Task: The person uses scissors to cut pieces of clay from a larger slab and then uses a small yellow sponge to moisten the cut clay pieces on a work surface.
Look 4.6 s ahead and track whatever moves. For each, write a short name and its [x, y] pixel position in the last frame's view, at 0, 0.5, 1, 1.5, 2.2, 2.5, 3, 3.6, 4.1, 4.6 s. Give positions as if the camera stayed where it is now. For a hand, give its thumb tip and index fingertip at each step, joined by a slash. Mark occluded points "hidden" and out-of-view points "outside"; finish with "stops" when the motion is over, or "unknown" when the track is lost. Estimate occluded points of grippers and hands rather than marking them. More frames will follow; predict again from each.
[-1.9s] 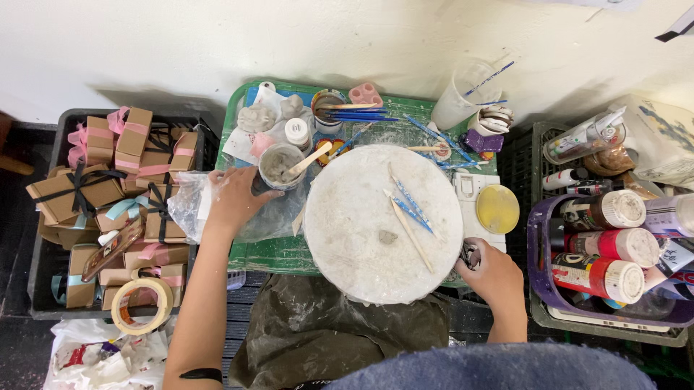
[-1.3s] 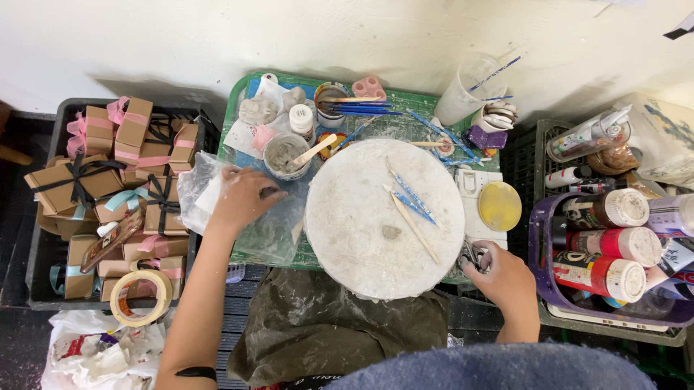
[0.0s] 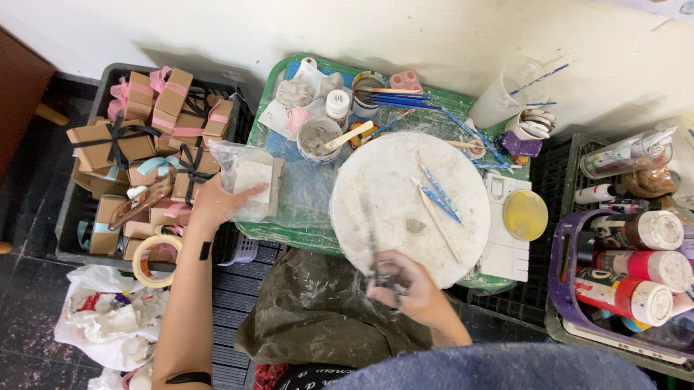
metal scissors with dark handles: [377, 265] [315, 254] [339, 217] [448, 260] [479, 207] [497, 226] [496, 283] [452, 288] [424, 262] [438, 266]
clay slab in clear plastic bag: [252, 182] [248, 191] [236, 194] [217, 196] [367, 167] [374, 172] [409, 200] [372, 175] [362, 184] [403, 194]
left hand: [262, 187]/[251, 179] [257, 195]/[249, 188] [243, 195]/[238, 185] [220, 200]/[212, 182] [374, 174]/[364, 161] [381, 186]/[368, 162] [406, 216]/[404, 184] [377, 188]/[364, 167] [358, 190]/[361, 176] [400, 205]/[393, 185]
right hand: [372, 296]/[369, 269] [321, 258]/[307, 260] [355, 217]/[323, 223] [433, 259]/[438, 242] [477, 220]/[491, 196] [489, 232]/[517, 215] [483, 267]/[510, 255] [427, 293]/[447, 261] [406, 283]/[427, 254] [414, 277]/[424, 255]

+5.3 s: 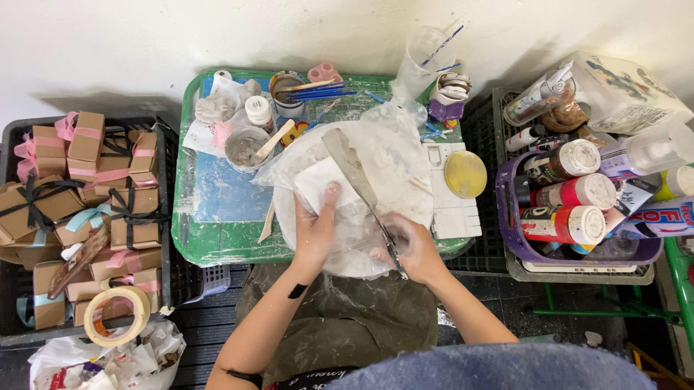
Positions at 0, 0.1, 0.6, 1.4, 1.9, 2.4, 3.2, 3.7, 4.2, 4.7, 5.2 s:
metal scissors with dark handles: [386, 238] [388, 234] [394, 241] [389, 241] [392, 235] [392, 237] [392, 247] [400, 256] [396, 242] [392, 240] [394, 235]
left hand: [333, 188]/[324, 173] [346, 196]/[333, 179] [348, 194]/[337, 176] [333, 184]/[339, 174] [327, 179]/[352, 184] [321, 179]/[348, 187] [318, 182]/[347, 195] [316, 191]/[341, 196] [313, 178]/[341, 193] [316, 179]/[347, 199] [318, 177]/[344, 185]
right hand: [369, 255]/[377, 229] [372, 253]/[375, 225] [373, 254]/[381, 235] [370, 253]/[384, 238] [380, 253]/[392, 238] [377, 261]/[397, 235] [379, 267]/[404, 244] [387, 274]/[417, 257] [383, 266]/[409, 246] [383, 259]/[397, 239] [390, 249]/[397, 231]

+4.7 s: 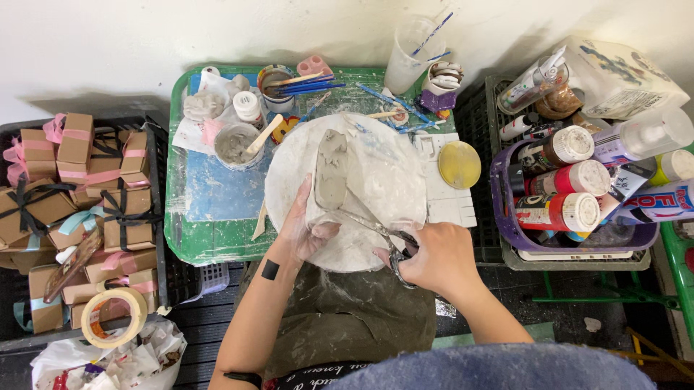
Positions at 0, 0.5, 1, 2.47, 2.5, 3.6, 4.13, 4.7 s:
metal scissors with dark handles: [386, 234] [388, 229] [388, 230] [399, 193] [397, 190] [380, 201] [377, 197] [415, 172]
clay slab in clear plastic bag: [329, 175] [330, 173] [328, 175] [308, 173] [309, 173] [315, 171] [315, 169] [287, 167]
left hand: [307, 174]/[340, 193] [309, 172]/[336, 180] [307, 169]/[334, 183] [310, 182]/[298, 165] [311, 182]/[299, 165] [315, 178]/[310, 162] [315, 178]/[311, 164] [285, 172]/[286, 164]
right hand: [377, 253]/[392, 232] [384, 243]/[391, 224] [387, 243]/[397, 227] [362, 208]/[388, 196] [355, 210]/[383, 195] [351, 197]/[374, 201] [350, 192]/[370, 187] [371, 181]/[391, 169]

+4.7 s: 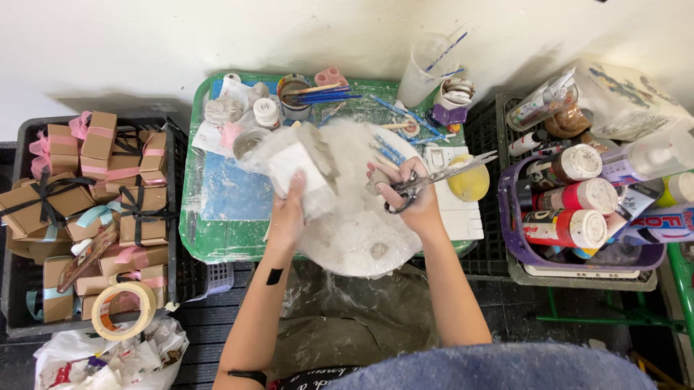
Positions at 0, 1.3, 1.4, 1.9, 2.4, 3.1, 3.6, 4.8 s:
metal scissors with dark handles: [425, 181] [355, 231] [355, 232] [359, 246] [357, 236] [359, 231] [365, 227] [373, 214]
clay slab in clear plastic bag: [300, 170] [291, 191] [287, 192] [287, 191] [298, 189] [299, 181] [308, 180] [316, 177]
left hand: [298, 175]/[298, 167] [290, 204]/[285, 192] [287, 208]/[286, 199] [275, 207]/[285, 190] [299, 205]/[294, 194] [303, 196]/[303, 189] [298, 185]/[310, 182] [299, 180]/[321, 182]
right hand: [382, 188]/[402, 177] [339, 271]/[352, 223] [342, 276]/[355, 230] [350, 290]/[365, 253] [343, 271]/[358, 238] [353, 252]/[359, 242] [358, 246]/[369, 227] [369, 243]/[386, 215]

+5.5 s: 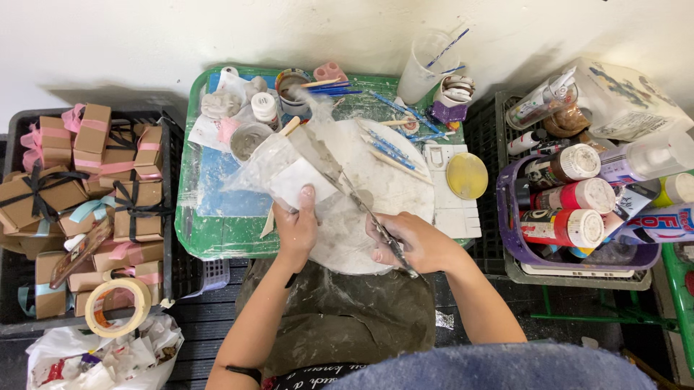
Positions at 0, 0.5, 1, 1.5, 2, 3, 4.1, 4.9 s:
metal scissors with dark handles: [375, 222] [403, 202] [382, 200] [393, 184] [381, 195] [384, 189] [406, 202] [360, 232]
clay slab in clear plastic bag: [303, 175] [311, 172] [328, 178] [324, 175] [327, 173] [322, 180] [243, 173] [290, 189]
small grey clay piece: hidden hidden hidden hidden hidden [363, 199] [375, 194] [374, 186]
left hand: [309, 187]/[311, 187] [303, 181]/[303, 171] [328, 189]/[327, 176] [322, 186]/[325, 178] [327, 187]/[322, 171] [318, 185]/[324, 181] [234, 182]/[249, 177] [292, 206]/[292, 200]
right hand: [369, 261]/[381, 241] [366, 206]/[382, 178] [373, 212]/[382, 192] [356, 201]/[385, 176] [359, 190]/[380, 187] [355, 194]/[379, 180] [385, 195]/[405, 192] [350, 268]/[358, 232]

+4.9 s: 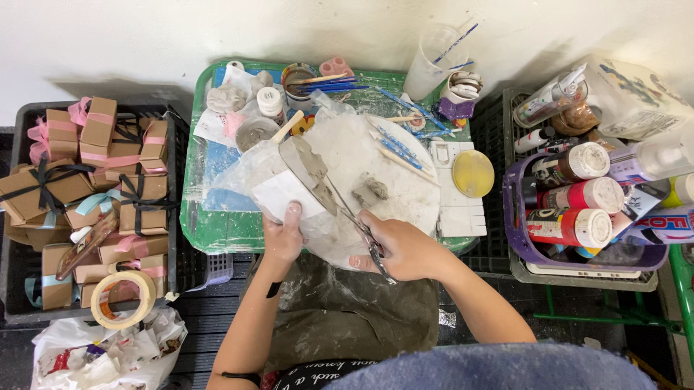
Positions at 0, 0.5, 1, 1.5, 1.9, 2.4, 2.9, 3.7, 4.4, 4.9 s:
metal scissors with dark handles: [363, 231] [366, 231] [364, 226] [367, 215] [372, 211] [373, 221] [366, 211] [373, 210] [365, 204] [373, 205]
clay slab in clear plastic bag: [293, 186] [313, 189] [312, 188] [311, 182] [310, 176] [315, 176] [319, 164] [322, 170] [312, 158] [317, 160]
left hand: [295, 203]/[294, 197] [319, 208]/[320, 201] [304, 204]/[306, 189] [311, 193]/[314, 188] [307, 186]/[312, 181] [309, 187]/[312, 178] [328, 178]/[316, 164] [322, 178]/[322, 166] [326, 177]/[310, 163] [337, 185]/[319, 183]
right hand: [352, 267]/[361, 231] [346, 261]/[364, 209] [353, 245]/[372, 219] [359, 233]/[375, 207] [364, 242]/[379, 210] [359, 252]/[370, 214] [350, 223]/[357, 228] [357, 228]/[372, 224] [359, 215]/[362, 225] [357, 217]/[366, 234]

